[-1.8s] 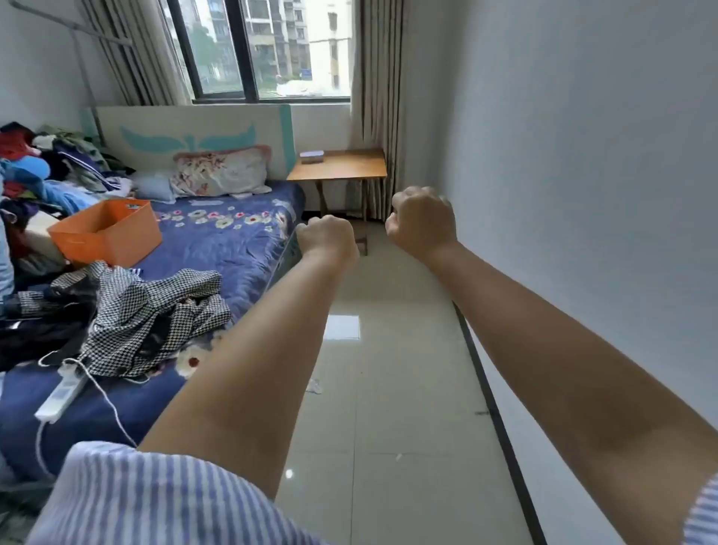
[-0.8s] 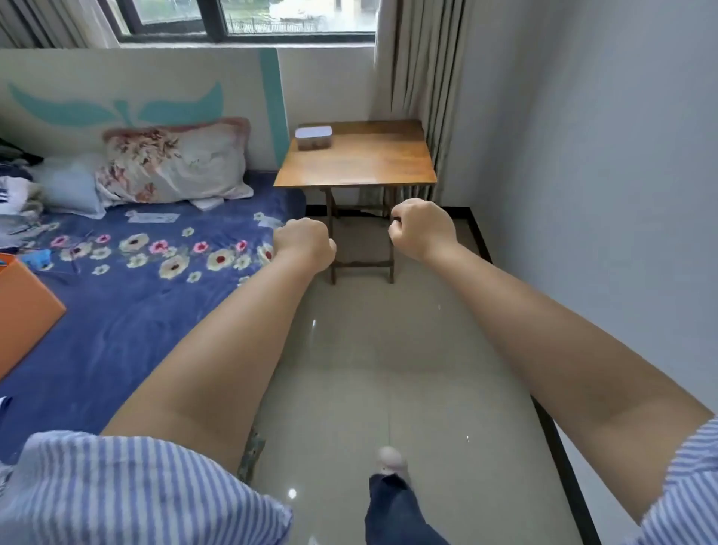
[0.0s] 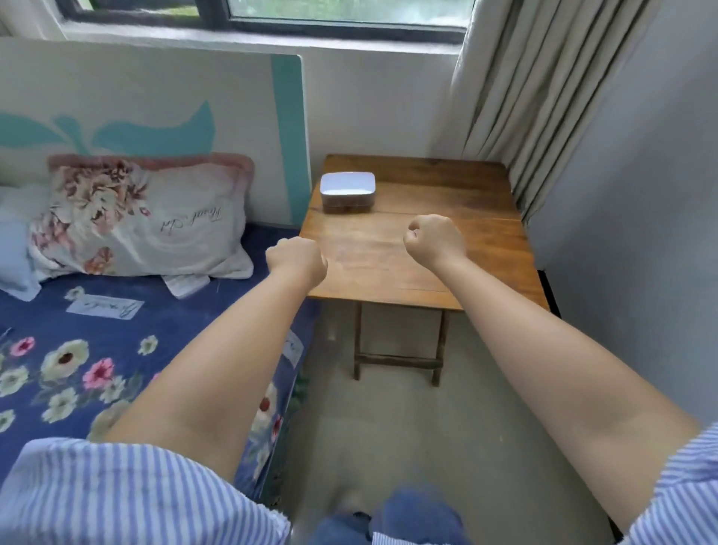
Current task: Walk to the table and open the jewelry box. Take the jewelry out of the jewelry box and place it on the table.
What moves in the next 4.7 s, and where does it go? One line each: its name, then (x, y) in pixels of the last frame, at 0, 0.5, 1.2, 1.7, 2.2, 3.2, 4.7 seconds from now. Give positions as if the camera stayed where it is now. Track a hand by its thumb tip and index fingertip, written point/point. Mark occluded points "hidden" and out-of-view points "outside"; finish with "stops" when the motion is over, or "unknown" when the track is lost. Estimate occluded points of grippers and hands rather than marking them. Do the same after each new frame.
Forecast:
clear jewelry box with white lid: (348, 190) (348, 190) (347, 188) (351, 251) (349, 248) (354, 252) (354, 252)
gold bangle: hidden hidden hidden hidden (349, 240) (349, 247) (496, 254)
rose-gold necklace with star pendant: hidden hidden hidden hidden (323, 255) hidden (453, 234)
left hand: (310, 254)/(303, 258) (312, 192)/(309, 200) (324, 198)/(327, 195) (321, 257)/(326, 253) (319, 219)/(318, 227) (317, 277)/(324, 282) (454, 266)/(457, 263)
right hand: (414, 229)/(411, 235) (383, 171)/(380, 178) (364, 196)/(371, 195) (377, 263)/(375, 258) (376, 229)/(385, 226) (357, 262)/(357, 266) (499, 264)/(496, 268)

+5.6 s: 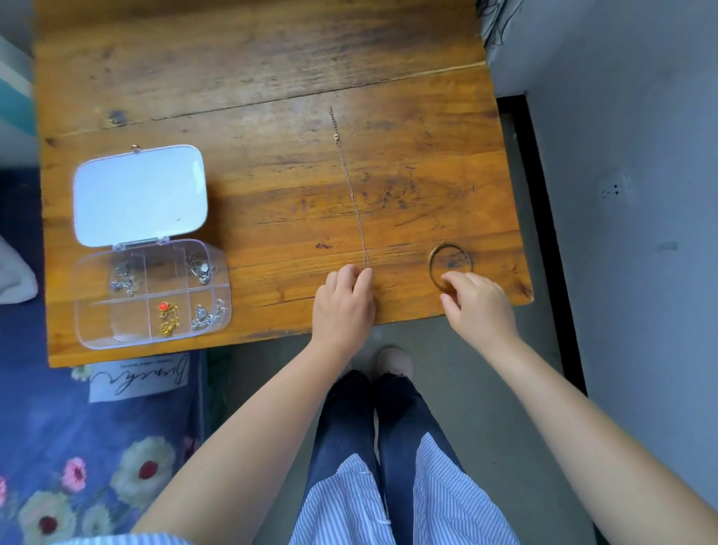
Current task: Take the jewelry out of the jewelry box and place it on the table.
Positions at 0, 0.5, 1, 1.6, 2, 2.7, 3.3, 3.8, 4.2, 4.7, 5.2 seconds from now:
gold necklace with red pendant: (168, 317) (168, 317) hidden hidden hidden hidden hidden (377, 84) (385, 142) (385, 146) (380, 153)
silver necklace with pale blue oval pendant: (208, 315) (208, 315) (208, 315) (208, 315) (210, 319) (182, 299) outside (429, 85) (433, 139) (432, 133) (430, 146)
left hand: (359, 314)/(362, 292) (106, 321)/(97, 298) (141, 318)/(158, 303) (154, 309)/(170, 297) (163, 311)/(178, 301) (100, 254)/(79, 280) outside (386, 160)/(385, 159) (377, 271)/(384, 243) (384, 251)/(385, 237) (109, 277)/(117, 277)
right hand: (446, 290)/(443, 275) (201, 302)/(199, 299) (201, 313)/(197, 312) (198, 303)/(200, 301) (199, 300)/(208, 304) (199, 266)/(174, 260) outside (454, 144)/(447, 150) (453, 229)/(446, 221) (445, 229)/(441, 218) (204, 265)/(198, 260)

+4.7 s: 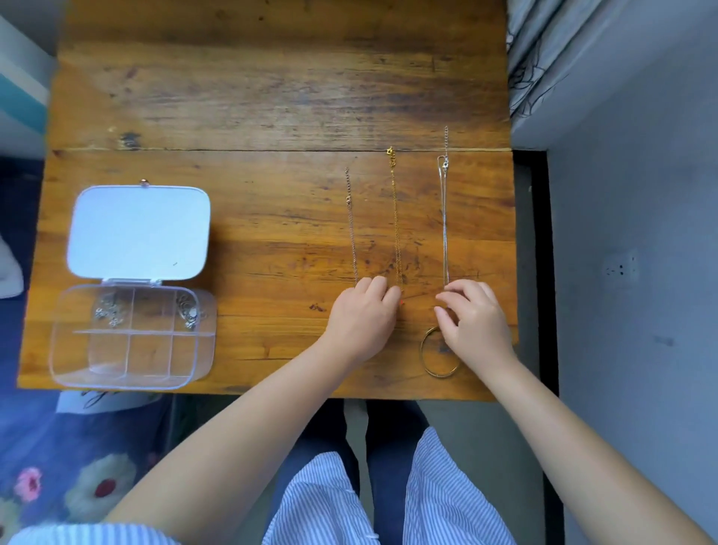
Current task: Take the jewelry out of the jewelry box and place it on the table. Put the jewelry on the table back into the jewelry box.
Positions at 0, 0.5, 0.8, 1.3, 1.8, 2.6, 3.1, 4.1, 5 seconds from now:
silver necklace with flower pendant: (110, 310) (110, 310) (110, 310) hidden hidden (62, 304) (221, 97) (371, 57) (372, 60)
silver necklace with white pendant: (188, 311) (188, 311) (188, 311) (180, 314) (170, 316) (110, 303) (319, 71) (437, 53) (441, 60)
left hand: (377, 325)/(380, 313) (90, 319)/(99, 317) (62, 359)/(52, 356) (84, 320)/(112, 317) (88, 311)/(116, 300) (25, 301)/(21, 322) (155, 11)/(160, 16) (363, 121)/(369, 113) (129, 193)/(142, 185)
right hand: (443, 314)/(440, 303) (190, 322)/(184, 316) (182, 319)/(186, 320) (180, 360)/(167, 350) (199, 368)/(168, 357) (89, 301)/(86, 299) outside (438, 112)/(440, 111) (230, 181)/(233, 169)

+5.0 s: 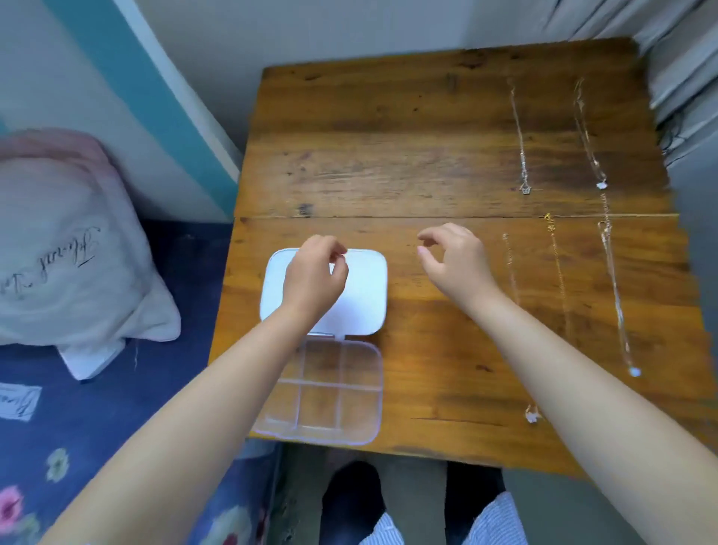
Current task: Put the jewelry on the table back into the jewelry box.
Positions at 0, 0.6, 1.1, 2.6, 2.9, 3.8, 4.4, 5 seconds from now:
clear jewelry box with white lid: (324, 351) (317, 348) (309, 358) (365, 245) stops
gold bangle: (624, 426) (624, 426) (624, 426) (624, 426) (624, 426) (607, 412) (438, 289) (378, 264)
rose-gold necklace with star pendant: (514, 281) (514, 281) (514, 281) (514, 281) (514, 281) (511, 354) (311, 247) (290, 173)
left hand: (332, 258)/(339, 252) (252, 354)/(258, 338) (245, 366)/(254, 354) (492, 375)/(487, 361) (549, 419)/(512, 397) (498, 412)/(512, 431) (300, 237)/(300, 245) (285, 161)/(273, 159)
right hand: (421, 248)/(419, 238) (379, 295)/(391, 280) (379, 314)/(378, 296) (685, 408)/(676, 384) (671, 427)/(674, 410) (634, 414)/(625, 412) (463, 292)/(449, 284) (404, 269)/(390, 269)

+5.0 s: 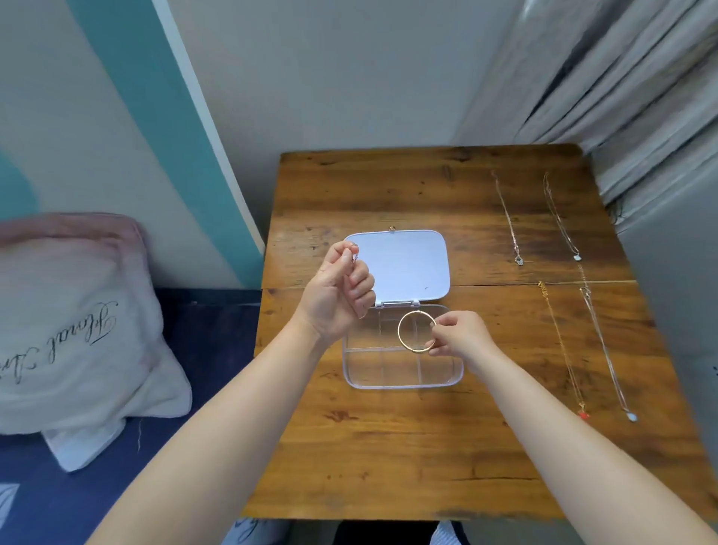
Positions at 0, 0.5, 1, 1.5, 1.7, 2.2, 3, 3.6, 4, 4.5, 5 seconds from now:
gold bangle: (417, 331) (398, 326) stops
rose-gold necklace with star pendant: (356, 262) (359, 304) (368, 327) (363, 333) stops
gold necklace with red pendant: (563, 351) (563, 351) (563, 351) (563, 351) (563, 351) (563, 351) (550, 321) (582, 287) (553, 263) (477, 288) (441, 327)
silver necklace with flower pendant: (507, 219) (507, 219) (507, 219) (507, 219) (507, 219) (507, 219) (505, 210) (507, 286) (397, 306) (329, 317) (357, 360)
left hand: (351, 252)/(354, 255) (357, 262)/(362, 262) (357, 318)/(357, 321) (356, 333)/(353, 333) (394, 356)/(399, 348) (509, 361)/(500, 346) (505, 258)/(496, 256) (493, 285)/(516, 290) (400, 303)/(418, 314) (331, 312)/(335, 321) (356, 355)/(370, 357)
right hand: (440, 335)/(430, 336) (419, 327)/(410, 323) (415, 330)/(413, 321) (426, 328)/(424, 322) (525, 363)/(519, 354) (586, 406)/(577, 411) (591, 348)/(581, 348) (592, 280)/(609, 283) (545, 255)/(563, 259) (471, 280)/(470, 287) (439, 299)/(430, 305)

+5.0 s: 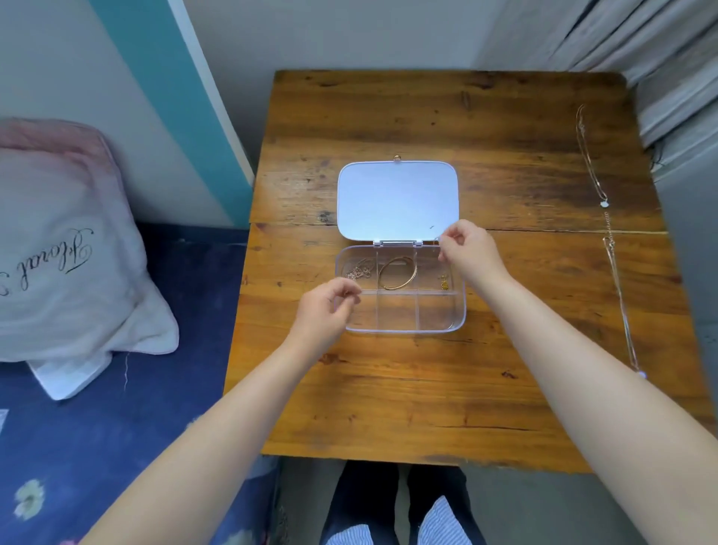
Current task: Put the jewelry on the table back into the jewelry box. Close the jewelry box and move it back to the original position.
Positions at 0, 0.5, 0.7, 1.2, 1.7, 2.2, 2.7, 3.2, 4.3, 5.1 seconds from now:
clear jewelry box with white lid: (399, 253) (399, 253) (399, 253) (399, 253) (399, 253) (399, 253) (399, 253) (399, 253) (399, 252) (399, 291)
gold necklace with red pendant: (445, 270) (435, 280) (435, 280) (435, 280) (435, 280) (435, 280) (435, 280) (435, 280) (435, 280) hidden
silver necklace with white pendant: (588, 157) (588, 157) (588, 157) (588, 157) (593, 154) (611, 161) (602, 174) (441, 288) (388, 319) hidden
left hand: (349, 295)/(364, 297) (340, 339)/(346, 332) (391, 309)/(400, 297) (569, 256)/(552, 244) (558, 264)/(534, 237) (563, 264)/(537, 235) (443, 303)/(430, 282) (332, 331)/(331, 307) (325, 340)/(323, 332) (337, 303)/(315, 293)
right hand: (446, 238)/(435, 244) (458, 266)/(445, 259) (524, 267)/(515, 258) (684, 225)/(668, 221) (602, 198)/(605, 192) (634, 203)/(629, 215) (609, 167)/(621, 167) (466, 229)/(464, 235) (458, 208)/(446, 217) (483, 311)/(473, 287)

